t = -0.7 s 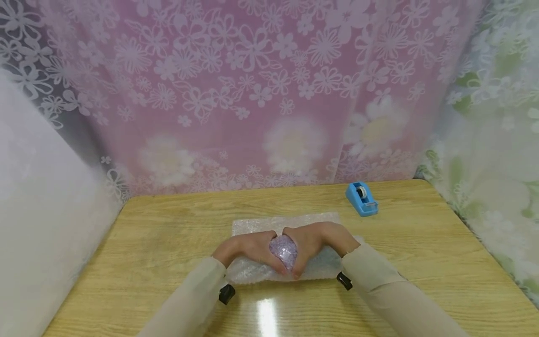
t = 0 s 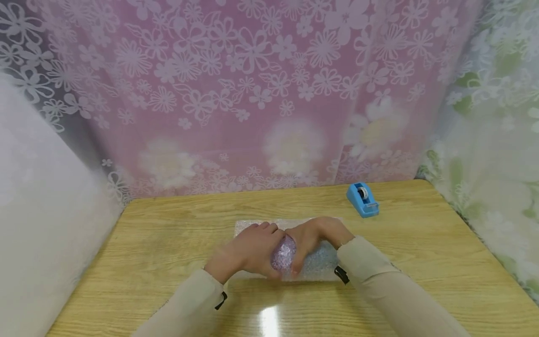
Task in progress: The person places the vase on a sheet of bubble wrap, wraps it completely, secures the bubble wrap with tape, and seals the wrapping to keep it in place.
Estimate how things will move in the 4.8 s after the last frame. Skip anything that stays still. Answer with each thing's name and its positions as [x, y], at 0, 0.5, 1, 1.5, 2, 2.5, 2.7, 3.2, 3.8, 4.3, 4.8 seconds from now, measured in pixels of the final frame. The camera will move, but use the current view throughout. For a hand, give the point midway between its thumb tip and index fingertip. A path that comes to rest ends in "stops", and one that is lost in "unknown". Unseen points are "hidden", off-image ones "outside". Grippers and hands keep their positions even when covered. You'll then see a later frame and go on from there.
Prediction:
left hand: [289, 255] [287, 259] [290, 261] [289, 260] [290, 256] [291, 257] [292, 262] [295, 271] [292, 254] [286, 260] [286, 255]
right hand: [288, 257] [290, 259] [290, 256] [293, 242] [295, 249] [295, 250] [296, 252] [298, 263] [299, 261] stops

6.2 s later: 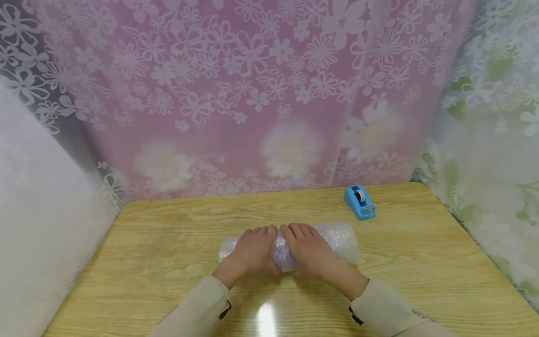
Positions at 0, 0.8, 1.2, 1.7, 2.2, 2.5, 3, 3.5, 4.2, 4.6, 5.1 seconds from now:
left hand: [284, 255] [286, 251] [286, 248] [285, 240] [283, 243] [284, 248] [284, 254] [282, 254] [283, 253] [284, 254] [285, 260]

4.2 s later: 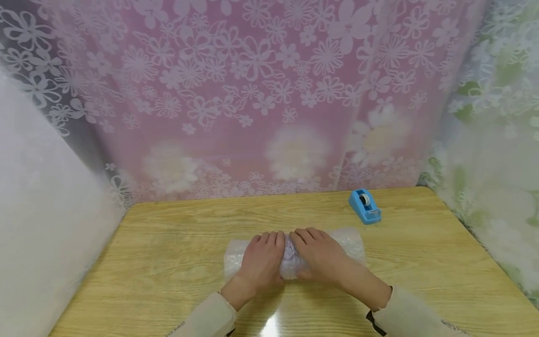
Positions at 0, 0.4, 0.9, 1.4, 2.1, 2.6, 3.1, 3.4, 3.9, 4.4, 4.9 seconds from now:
purple vase in bubble wrap: [292, 256] [292, 254] [293, 261] [292, 266] [289, 263] [291, 263] [292, 268] [290, 268] [290, 263] [295, 256] [291, 258]
left hand: [287, 257] [289, 257] [290, 263] [293, 268] [290, 259] [291, 258] [293, 262] [296, 265] [294, 264] stops
right hand: [299, 255] [299, 255] [300, 258] [300, 266] [296, 263] [298, 262] [294, 267] [294, 269] [297, 257] [299, 254] [295, 257]

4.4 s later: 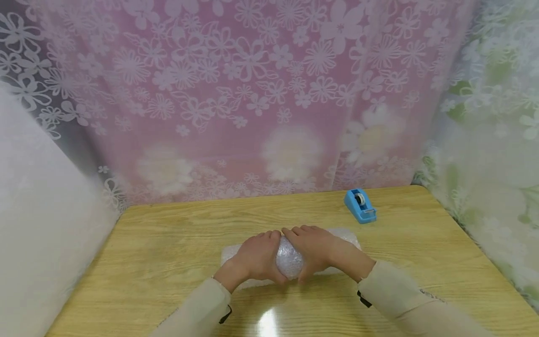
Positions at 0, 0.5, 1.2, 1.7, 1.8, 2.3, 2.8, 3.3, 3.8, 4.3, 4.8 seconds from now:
right hand: [295, 255] [291, 258] [295, 267] [295, 268] [295, 268] [300, 243] [383, 210] [379, 213] [376, 216] [375, 221] [375, 221]

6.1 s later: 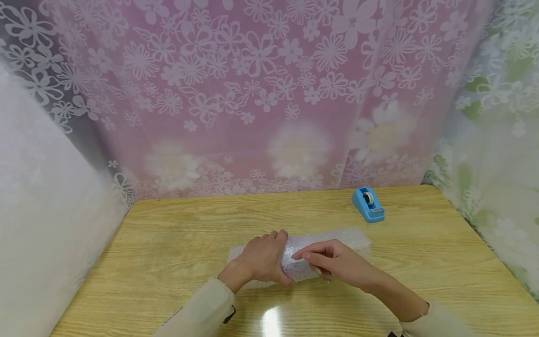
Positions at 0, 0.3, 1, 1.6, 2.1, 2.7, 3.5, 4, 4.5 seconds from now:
right hand: [306, 255] [298, 261] [293, 267] [292, 268] [293, 266] [295, 264] [300, 264] [299, 256] [294, 256]

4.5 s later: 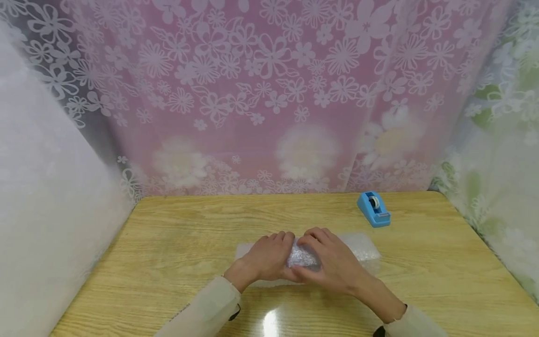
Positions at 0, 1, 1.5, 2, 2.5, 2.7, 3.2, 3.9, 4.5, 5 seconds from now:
left hand: [304, 260] [307, 262] [308, 261] [309, 261] [309, 261] [308, 262] [313, 255] [300, 237] [296, 235] unknown
right hand: [301, 256] [303, 253] [304, 250] [305, 248] [318, 242] [330, 250] [328, 273] [320, 252] [311, 233] unknown

